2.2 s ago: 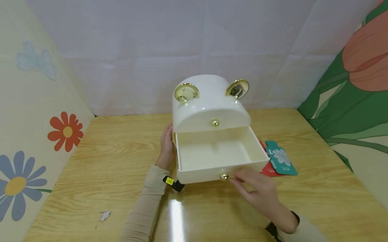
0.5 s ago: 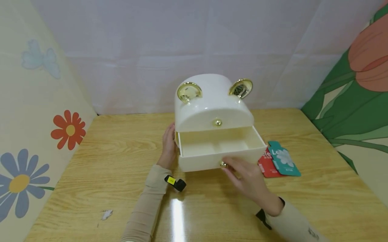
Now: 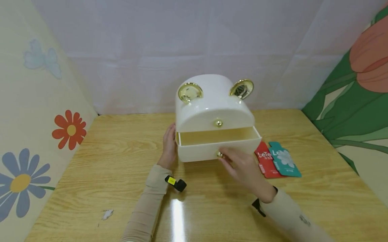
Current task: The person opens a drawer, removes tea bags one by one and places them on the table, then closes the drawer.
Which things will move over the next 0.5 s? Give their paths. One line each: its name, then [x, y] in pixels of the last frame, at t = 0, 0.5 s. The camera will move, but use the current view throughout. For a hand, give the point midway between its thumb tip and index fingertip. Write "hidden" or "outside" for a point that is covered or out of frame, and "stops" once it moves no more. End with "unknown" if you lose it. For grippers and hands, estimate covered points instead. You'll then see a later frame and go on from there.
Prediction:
right hand: [227, 155] [224, 146]

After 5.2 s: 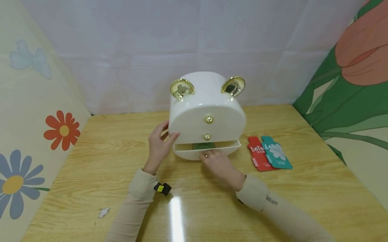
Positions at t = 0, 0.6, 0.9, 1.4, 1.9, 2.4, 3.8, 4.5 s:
light turquoise tea pouch with green leaves: [204, 146] [204, 146] [204, 146] [204, 146] [204, 146] [204, 146] [200, 160] [198, 159]
white curved drawer with gold knob: [206, 151] [207, 154] [208, 157] [208, 159] [209, 162] [211, 164] stops
right hand: [214, 158] [216, 165] [215, 168] [216, 172] [217, 176] [218, 180] [217, 165] [211, 163]

